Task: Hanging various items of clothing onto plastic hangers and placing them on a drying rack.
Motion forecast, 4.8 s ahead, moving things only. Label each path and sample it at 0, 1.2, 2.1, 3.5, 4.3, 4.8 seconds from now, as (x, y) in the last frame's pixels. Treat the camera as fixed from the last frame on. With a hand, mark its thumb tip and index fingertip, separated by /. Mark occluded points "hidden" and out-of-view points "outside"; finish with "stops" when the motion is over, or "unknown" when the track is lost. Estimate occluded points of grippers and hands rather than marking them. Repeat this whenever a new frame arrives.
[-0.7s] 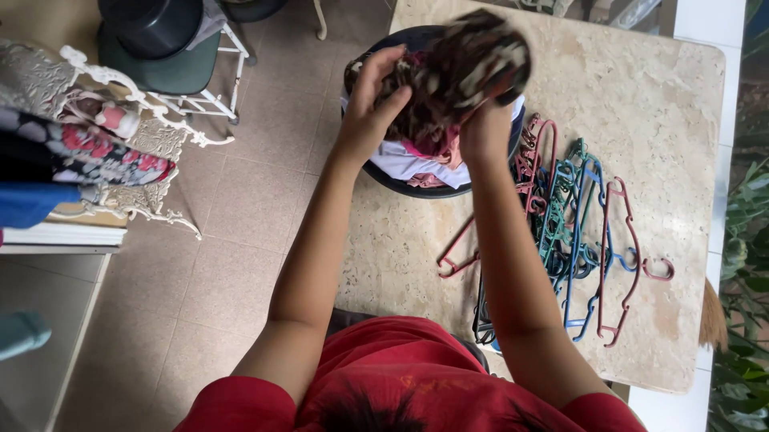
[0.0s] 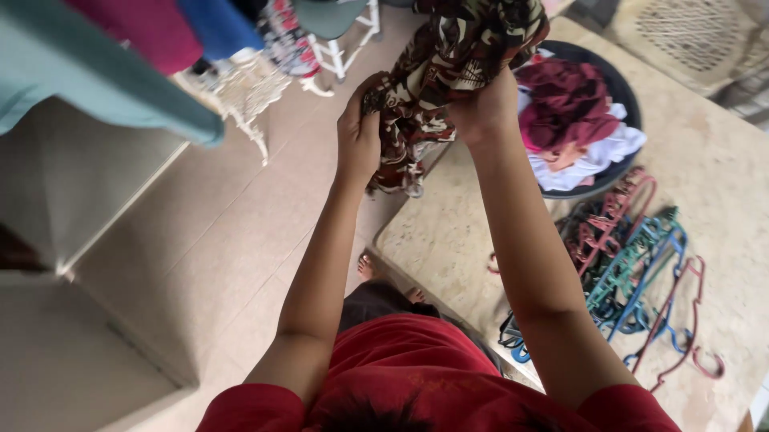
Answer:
camouflage patterned garment: (442, 66) (360, 183) (333, 197) (311, 169) (372, 169) (332, 199)
left hand: (373, 103)/(379, 77) (353, 179)/(360, 180) (305, 141)/(317, 165) (184, 130)/(230, 128) (342, 169)/(354, 155) (314, 129)/(313, 141)
right hand: (491, 41)/(465, 32) (390, 135)/(372, 164) (358, 167)/(356, 167) (326, 169)/(329, 167) (350, 146)/(357, 153) (348, 155)/(328, 169)

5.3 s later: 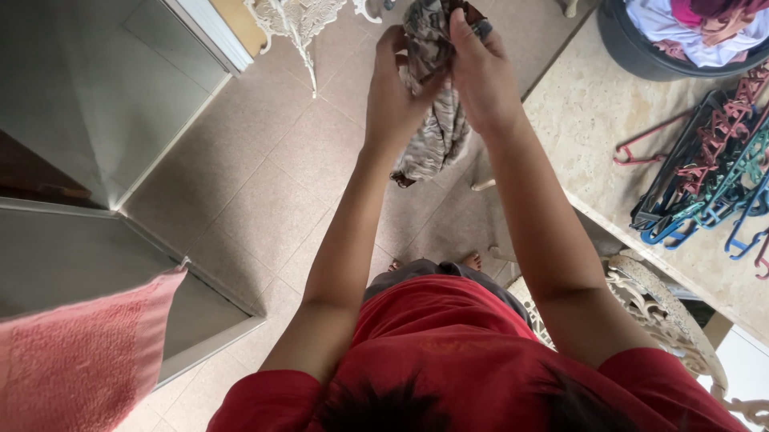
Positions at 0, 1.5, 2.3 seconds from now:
camouflage patterned garment: (435, 102) (473, 89) (469, 98)
left hand: (432, 72)/(408, 32) (447, 32)/(447, 43) (370, 91)/(365, 73)
right hand: (463, 15)/(434, 16) outside outside

